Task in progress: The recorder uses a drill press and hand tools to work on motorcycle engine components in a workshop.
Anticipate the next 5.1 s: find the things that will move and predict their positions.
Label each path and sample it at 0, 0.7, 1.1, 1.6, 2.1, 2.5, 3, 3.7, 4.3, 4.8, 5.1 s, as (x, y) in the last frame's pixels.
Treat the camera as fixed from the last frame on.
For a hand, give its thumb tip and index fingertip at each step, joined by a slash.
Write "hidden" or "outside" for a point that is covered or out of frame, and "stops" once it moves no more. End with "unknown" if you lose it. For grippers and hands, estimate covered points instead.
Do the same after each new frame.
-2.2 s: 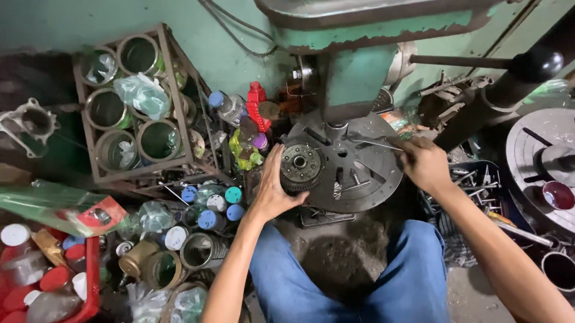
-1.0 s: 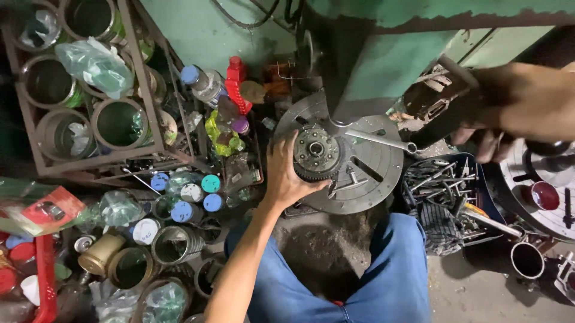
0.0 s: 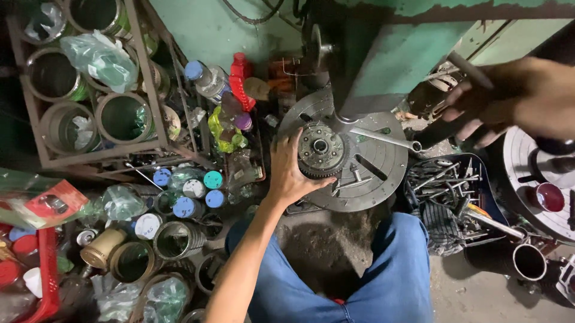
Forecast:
drill press feed lever with black knob: (476, 76) (467, 92) (474, 70) (475, 69) (467, 94) (465, 95) stops
right hand: (479, 118)/(455, 102) (457, 119)/(449, 120) (482, 104)/(458, 95) (484, 108)/(461, 97) (471, 123)/(463, 127) (465, 120)/(461, 127) (460, 123)/(460, 126) (462, 123)/(458, 119) (459, 123)/(456, 120) (462, 123)/(458, 124) (464, 125)/(457, 126)

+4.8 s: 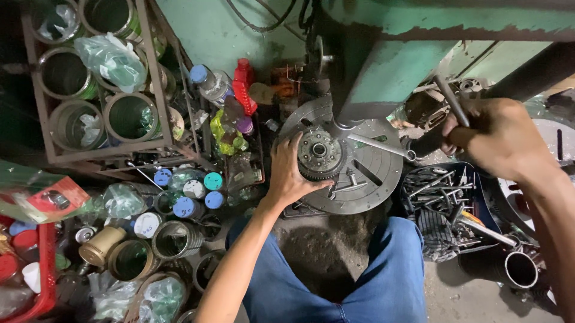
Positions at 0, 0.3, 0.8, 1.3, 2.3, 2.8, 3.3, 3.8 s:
silver combination wrench: (378, 145) (378, 145) (378, 145) (363, 143) (369, 170) stops
drill press feed lever with black knob: (456, 107) (456, 107) (503, 72) (503, 72) (491, 69) (486, 68) (481, 83) (475, 86)
right hand: (455, 130)/(452, 130) (457, 132)/(451, 132) (433, 114)/(426, 107) (370, 160)/(372, 139) unknown

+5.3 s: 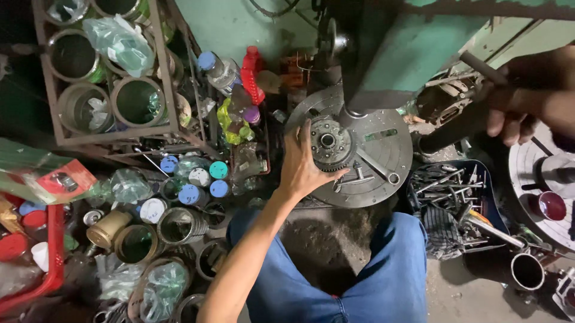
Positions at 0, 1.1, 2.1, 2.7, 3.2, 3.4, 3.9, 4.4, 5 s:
round metal clutch gear: (328, 143) (329, 144) (306, 154) (303, 157) (303, 157) (303, 156) (303, 155) (306, 156) (304, 162)
silver combination wrench: (374, 163) (374, 163) (375, 134) (387, 144) (381, 145) (391, 141) (389, 139) (366, 139) (377, 171)
drill press feed lever with black knob: (492, 74) (491, 83) (547, 67) stops
left hand: (346, 172)/(305, 120) (347, 172)/(305, 121) (319, 182)/(288, 128) (312, 186)/(284, 130) (313, 187)/(286, 132) (315, 189)/(286, 130) (311, 186)/(287, 130) (314, 190)/(287, 134) (315, 193)/(289, 138)
right hand: (504, 103)/(488, 99) (491, 103)/(483, 108) (392, 154)/(398, 143) (408, 160)/(406, 149) (407, 163)/(405, 151) (404, 162)/(407, 150) (400, 157)/(407, 153) (378, 166)/(378, 155) outside

